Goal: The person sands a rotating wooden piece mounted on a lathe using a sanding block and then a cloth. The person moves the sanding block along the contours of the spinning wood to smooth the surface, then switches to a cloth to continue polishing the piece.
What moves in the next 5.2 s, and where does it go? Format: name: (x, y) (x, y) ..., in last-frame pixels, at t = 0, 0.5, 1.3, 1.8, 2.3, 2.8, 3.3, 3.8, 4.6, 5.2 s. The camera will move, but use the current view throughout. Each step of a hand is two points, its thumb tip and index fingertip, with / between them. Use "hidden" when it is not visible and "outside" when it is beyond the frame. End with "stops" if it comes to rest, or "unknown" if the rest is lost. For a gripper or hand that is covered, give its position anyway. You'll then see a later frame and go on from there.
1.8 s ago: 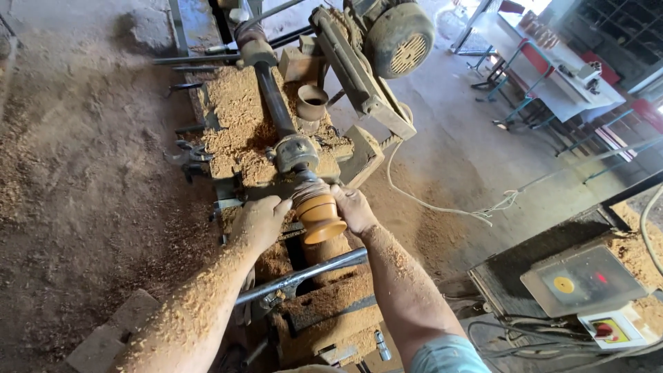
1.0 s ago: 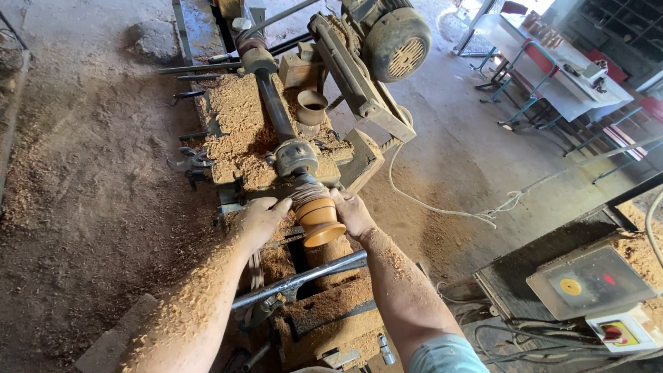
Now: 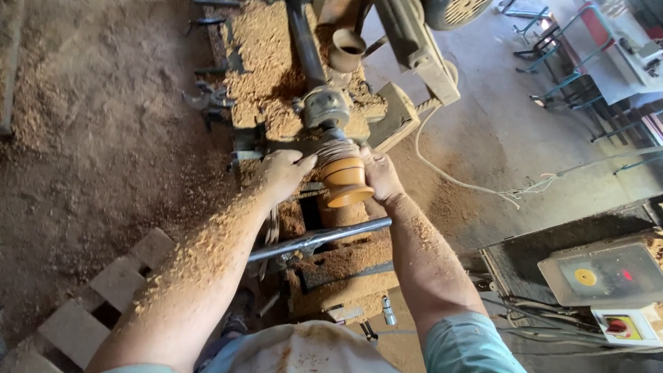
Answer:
brown polishing cloth: (337, 151) (335, 150) (340, 179) (331, 161) (330, 159) (335, 164) (345, 189) stops
left hand: (320, 160)/(306, 164) (313, 162)/(304, 165) (310, 179)/(301, 191) (307, 174)/(299, 197) (310, 185)/(300, 201) (311, 187)/(302, 201) (314, 210)/(304, 222) (319, 209)/(305, 220) (319, 207)/(306, 220) (326, 192)/(321, 199)
right hand: (355, 139)/(345, 161) (362, 146)/(357, 165) (372, 178)/(376, 202) (354, 149)/(361, 180) (353, 148)/(363, 176) (358, 155)/(366, 184) (369, 176)/(380, 199) (377, 182)/(381, 203) (372, 178)/(380, 203) (371, 177)/(383, 202)

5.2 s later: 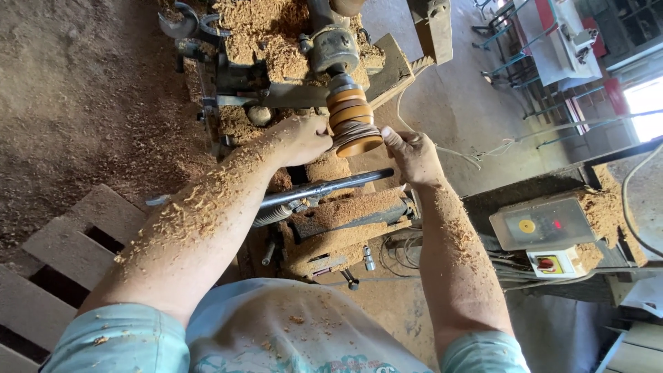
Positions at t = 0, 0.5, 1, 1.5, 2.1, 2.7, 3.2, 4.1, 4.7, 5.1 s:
brown polishing cloth: (355, 134) (359, 135) (354, 125) (350, 110) (345, 103) (347, 104) (344, 104) (343, 101) (342, 99) (344, 106)
left hand: (335, 140)/(325, 148) (344, 129)/(331, 139) (338, 118)/(323, 129) (331, 111)/(322, 121) (325, 111)/(319, 123) (326, 113)/(320, 125) (320, 106)/(310, 118) (319, 94)/(305, 111) (318, 104)/(306, 115) (323, 110)/(314, 125)
right hand: (383, 126)/(391, 152) (378, 130)/(387, 155) (374, 119)/(382, 144) (373, 99)/(378, 126) (366, 91)/(374, 119) (366, 92)/(371, 124) (367, 94)/(369, 112) (367, 95)/(369, 112) (368, 87)/(372, 106) (369, 92)/(378, 115)

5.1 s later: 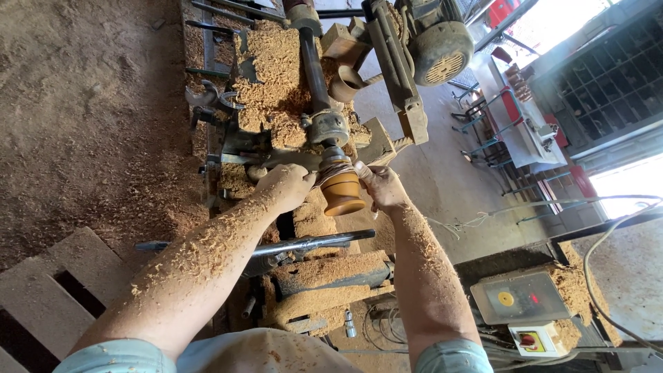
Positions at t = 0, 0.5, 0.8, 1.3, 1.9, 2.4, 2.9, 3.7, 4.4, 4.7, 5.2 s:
brown polishing cloth: (335, 171) (334, 171) (336, 173) (340, 197) (346, 198) (347, 198) (352, 198) (341, 218) stops
left hand: (316, 173)/(307, 185) (313, 177)/(306, 182) (316, 177)/(308, 185) (319, 196)/(310, 203) (324, 201)/(309, 209) (327, 202)/(308, 210) (336, 201)/(314, 209) (330, 239)/(314, 229) (337, 236)/(321, 229) stops
right hand: (356, 161)/(364, 181) (354, 162)/(360, 180) (358, 164)/(365, 185) (362, 188)/(368, 206) (369, 200)/(371, 223) (370, 202)/(369, 223) (370, 204)/(371, 225) (358, 209)/(365, 228) (354, 209)/(361, 229) stops

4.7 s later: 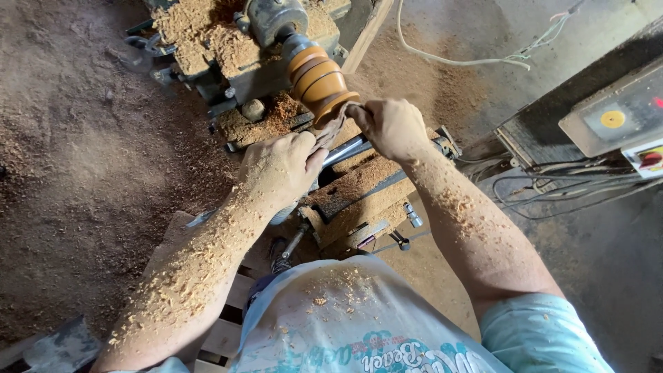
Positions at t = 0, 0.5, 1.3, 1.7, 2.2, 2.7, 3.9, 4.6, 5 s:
brown polishing cloth: (330, 130) (330, 132) (328, 134) (328, 135) (330, 131) (340, 126) (341, 119) (330, 106) (327, 101)
left hand: (327, 154)/(305, 154) (329, 153)/(307, 155) (331, 155)/(308, 156) (331, 155)/(311, 157) (330, 155)/(311, 155) (330, 156)/(313, 153) (329, 153)/(310, 150) (314, 129)/(298, 129) (306, 117)/(294, 117)
right hand: (353, 108)/(367, 130) (353, 110)/(365, 125) (345, 101)/(365, 128) (342, 103)/(367, 129) (346, 100)/(366, 122) (361, 97)/(371, 115) (365, 92)/(372, 116) (361, 91)/(378, 124) (362, 89)/(378, 117)

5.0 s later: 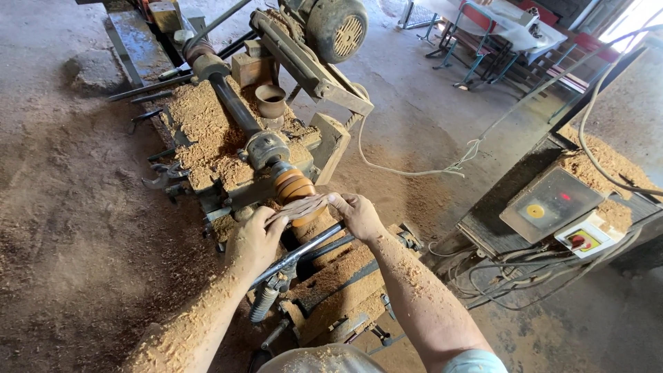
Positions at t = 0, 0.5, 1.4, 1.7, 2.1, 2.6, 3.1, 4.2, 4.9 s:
left hand: (285, 218)/(276, 219) (270, 215)/(268, 208) (282, 230)/(285, 214) (282, 229)/(286, 217) (278, 234)/(284, 217) (277, 230)/(288, 218) (276, 229)/(286, 216) (278, 225)/(287, 198) (278, 233)/(290, 210)
right hand: (327, 197)/(341, 217) (334, 194)/(327, 210) (336, 194)/(346, 217) (331, 194)/(332, 216) (324, 190)/(335, 215) (321, 193)/(334, 215) (321, 192)/(335, 214) (324, 188)/(332, 210) (322, 188)/(330, 212)

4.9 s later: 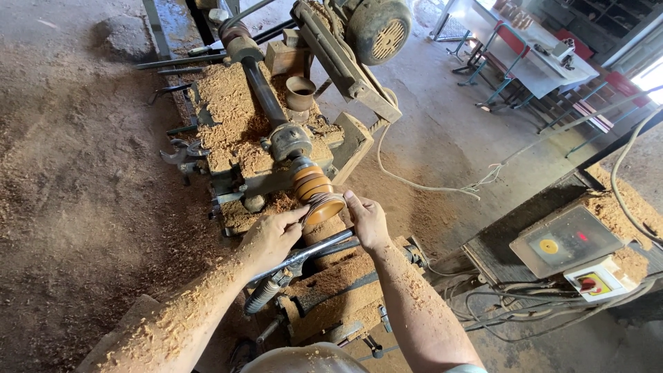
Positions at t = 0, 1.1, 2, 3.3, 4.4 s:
brown polishing cloth: (323, 200) (328, 200) (331, 204) (326, 216) (321, 217)
left hand: (299, 230)/(313, 209) (298, 228)/(313, 208) (305, 227)/(322, 203) (292, 229)/(310, 214) (291, 224)/(302, 218)
right hand: (346, 191)/(350, 217) (351, 192)/(352, 215) (351, 194)/(352, 216) (349, 208)/(355, 226) (345, 208)/(354, 229)

